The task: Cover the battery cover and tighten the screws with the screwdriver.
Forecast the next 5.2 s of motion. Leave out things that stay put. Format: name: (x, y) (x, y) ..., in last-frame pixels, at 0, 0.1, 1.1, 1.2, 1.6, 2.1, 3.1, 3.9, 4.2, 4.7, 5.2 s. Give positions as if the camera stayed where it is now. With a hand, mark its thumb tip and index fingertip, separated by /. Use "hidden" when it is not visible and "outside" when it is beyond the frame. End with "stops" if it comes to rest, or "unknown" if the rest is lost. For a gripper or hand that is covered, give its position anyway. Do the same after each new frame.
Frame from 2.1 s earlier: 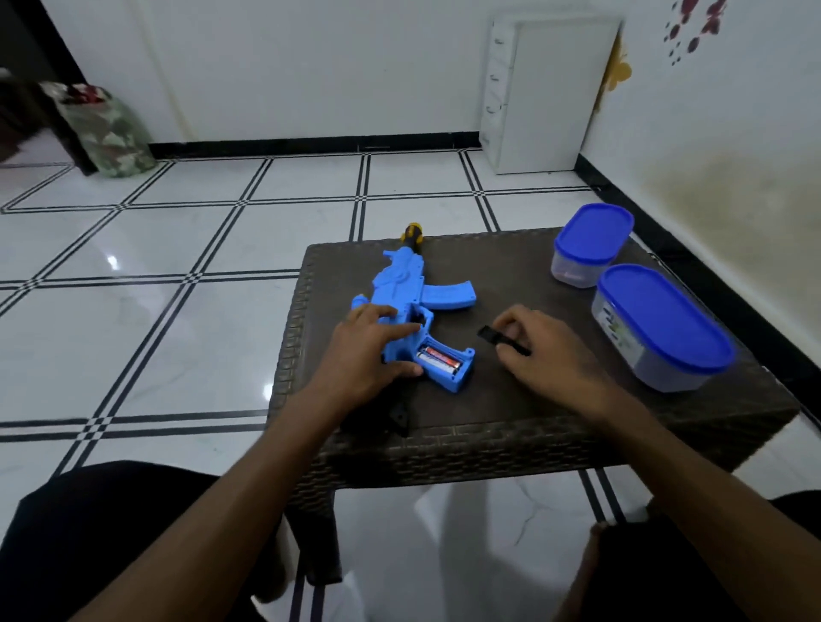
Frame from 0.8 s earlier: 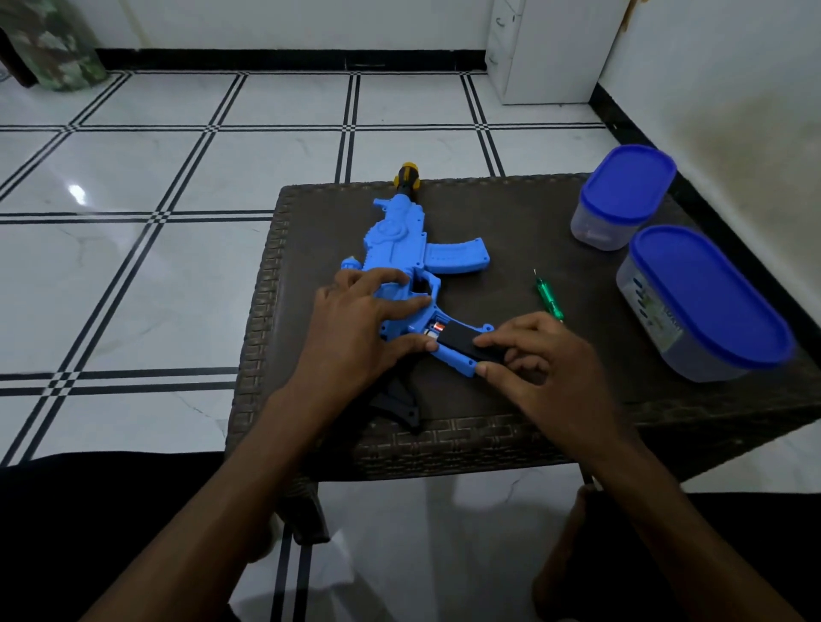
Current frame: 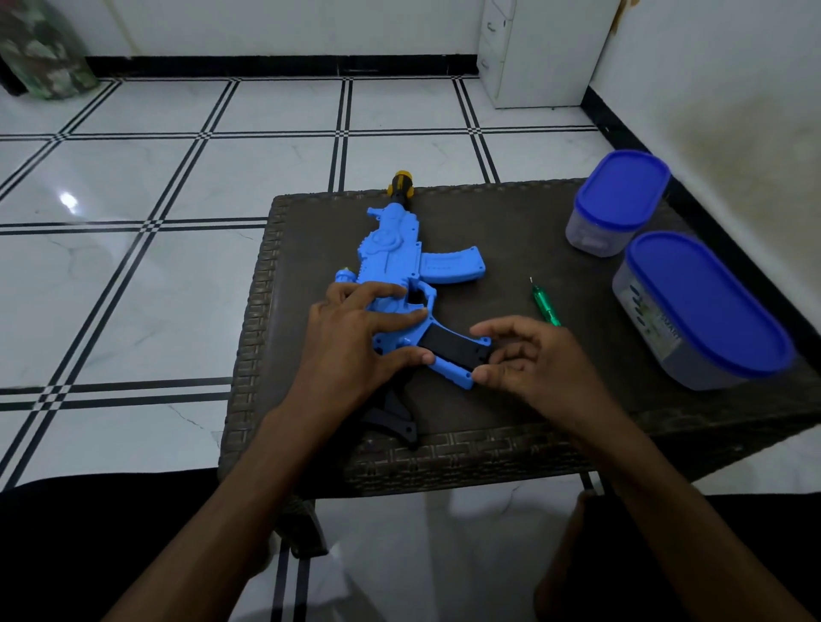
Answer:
left hand: (435, 352)/(423, 307) (431, 350)/(423, 307) (430, 351)/(422, 307) (430, 353)/(422, 306) (431, 353)/(421, 307) (431, 352)/(421, 307) (431, 353)/(422, 307) (430, 352)/(423, 306) (429, 351)/(422, 305) (444, 344)/(427, 309) (446, 340)/(428, 304)
right hand: (470, 380)/(470, 331) (472, 381)/(470, 337) (471, 363)/(474, 332) (470, 363)/(469, 335) (457, 354)/(442, 323) (475, 364)/(445, 330) (477, 378)/(465, 346) (480, 369)/(462, 353) (480, 369)/(461, 351) (480, 375)/(458, 356) (475, 374)/(456, 337)

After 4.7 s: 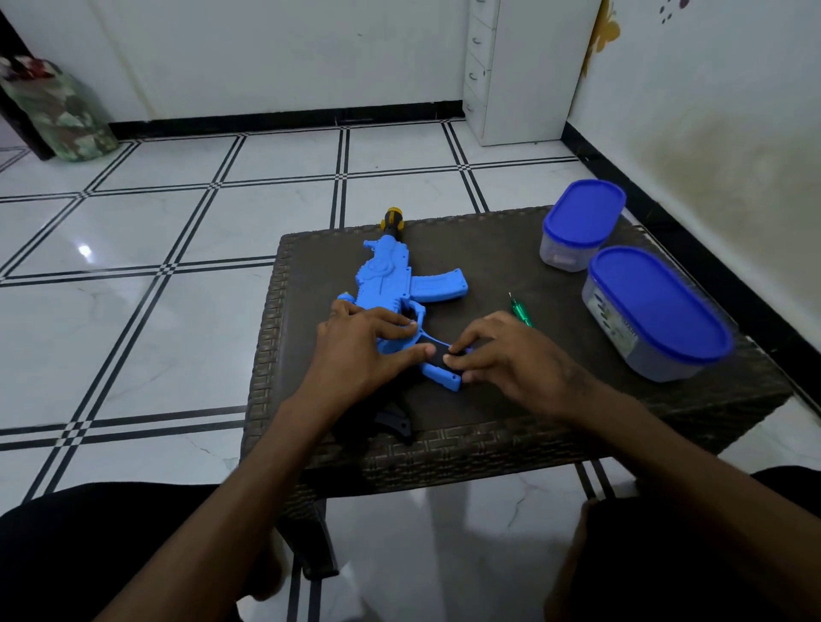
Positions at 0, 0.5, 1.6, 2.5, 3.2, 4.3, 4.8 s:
left hand: (432, 350)/(417, 323) (435, 348)/(418, 319) (441, 351)/(423, 334) (456, 358)/(416, 345) (454, 365)/(419, 343) (466, 370)/(424, 342) (465, 369)/(424, 341)
right hand: (466, 377)/(445, 362) (462, 377)/(445, 347) (481, 321)/(472, 302) (508, 284)/(515, 287) (502, 285)/(498, 283) (485, 298)/(477, 301) (488, 310)/(479, 302)

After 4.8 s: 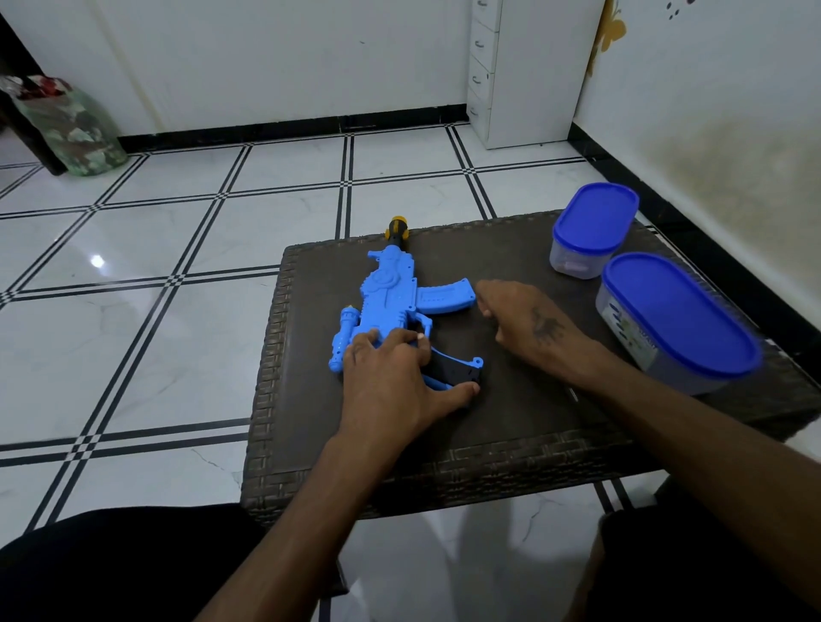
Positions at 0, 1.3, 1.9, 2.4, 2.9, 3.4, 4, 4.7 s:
left hand: (474, 387)/(432, 356) (469, 381)/(425, 327) stops
right hand: (497, 322)/(488, 314) (479, 373)/(465, 364) (478, 373)/(463, 354) (479, 375)/(467, 365) (478, 378)/(465, 370) (481, 383)/(465, 374) (480, 382)/(464, 371) (480, 384)/(470, 374)

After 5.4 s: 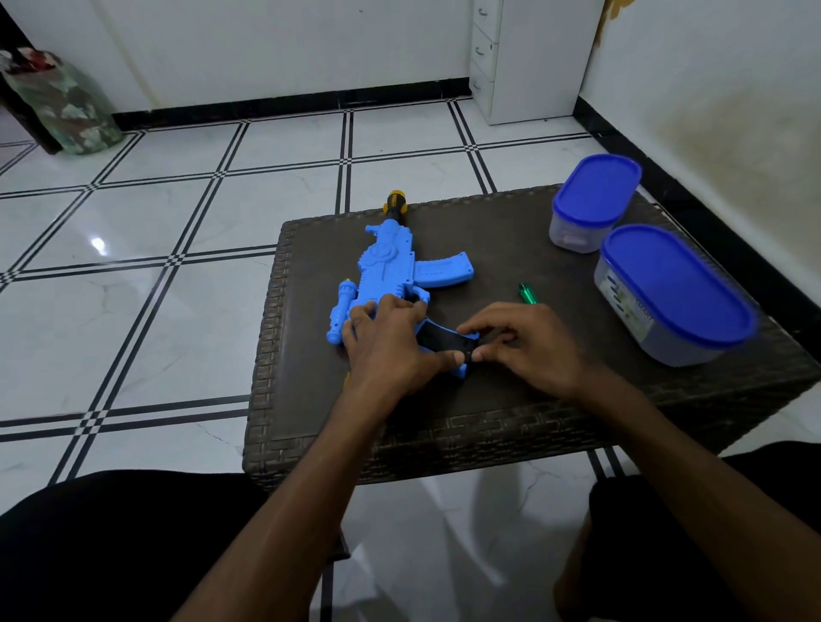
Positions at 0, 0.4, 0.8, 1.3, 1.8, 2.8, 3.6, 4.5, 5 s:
green-handled screwdriver: (530, 298) (530, 298) (540, 316) (532, 324) (520, 297) (505, 299) (496, 297) stops
left hand: (465, 350)/(424, 298) (464, 350)/(423, 296) (462, 347)/(421, 295) (456, 336)/(381, 292) (457, 347)/(371, 288) stops
right hand: (475, 357)/(457, 329) (474, 358)/(460, 336) (509, 315)/(516, 285) (518, 290)/(508, 250) (538, 270)/(542, 242) (504, 279)/(498, 231) (465, 276)/(456, 252) (466, 277)/(457, 255) (476, 271)/(469, 255)

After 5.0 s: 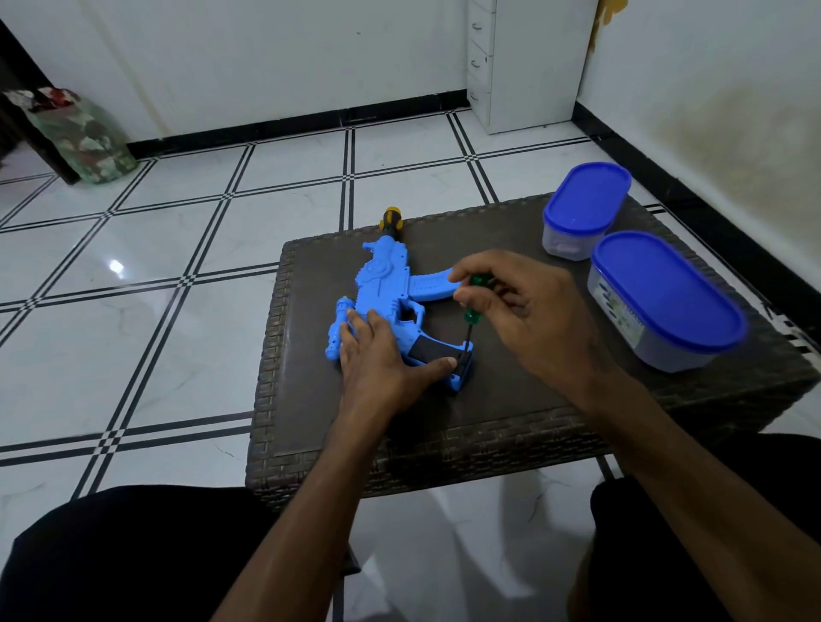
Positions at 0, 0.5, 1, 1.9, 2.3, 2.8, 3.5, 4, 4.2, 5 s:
left hand: (453, 359)/(368, 306) (471, 378)/(381, 305) (468, 370)/(392, 309) (468, 370)/(403, 319) stops
right hand: (461, 287)/(454, 271) (459, 287)/(458, 273) (463, 282)/(459, 264) (467, 284)/(440, 266) (471, 282)/(441, 262) (474, 282)/(450, 254) (453, 300)/(441, 273) (450, 296)/(441, 275) (473, 289)/(436, 263) (445, 302)/(446, 271)

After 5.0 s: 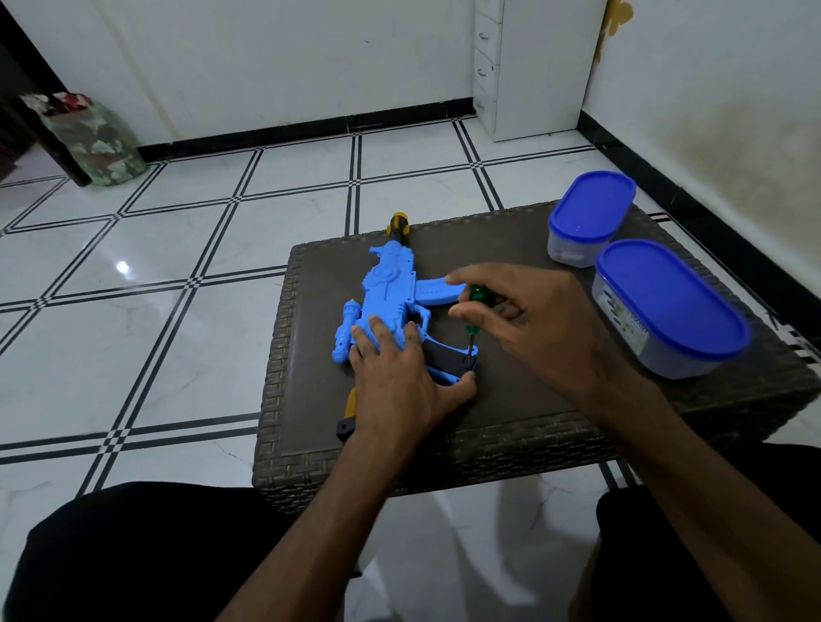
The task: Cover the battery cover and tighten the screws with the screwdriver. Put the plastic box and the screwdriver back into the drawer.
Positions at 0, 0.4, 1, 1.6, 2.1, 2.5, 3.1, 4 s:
blue toy gun: (387, 299) (387, 299) (387, 299) (387, 299) (387, 299) (423, 297) (428, 294) (421, 298)
green-handled screwdriver: (472, 330) (472, 330) (470, 334) (470, 330) (511, 289) (553, 314) (556, 330) (497, 305)
left hand: (474, 373)/(410, 321) (473, 372)/(409, 320) (473, 373)/(409, 320) (474, 375)/(410, 323) (471, 380)/(412, 318) (473, 398)/(440, 321) (455, 407)/(435, 314) (510, 302)/(530, 323)
right hand: (452, 306)/(454, 275) (482, 303)/(451, 271) (460, 316)/(456, 299) (445, 322)/(463, 297) (511, 268)/(525, 255) (549, 323)/(563, 314) (553, 348)/(548, 331) (510, 354)/(542, 316)

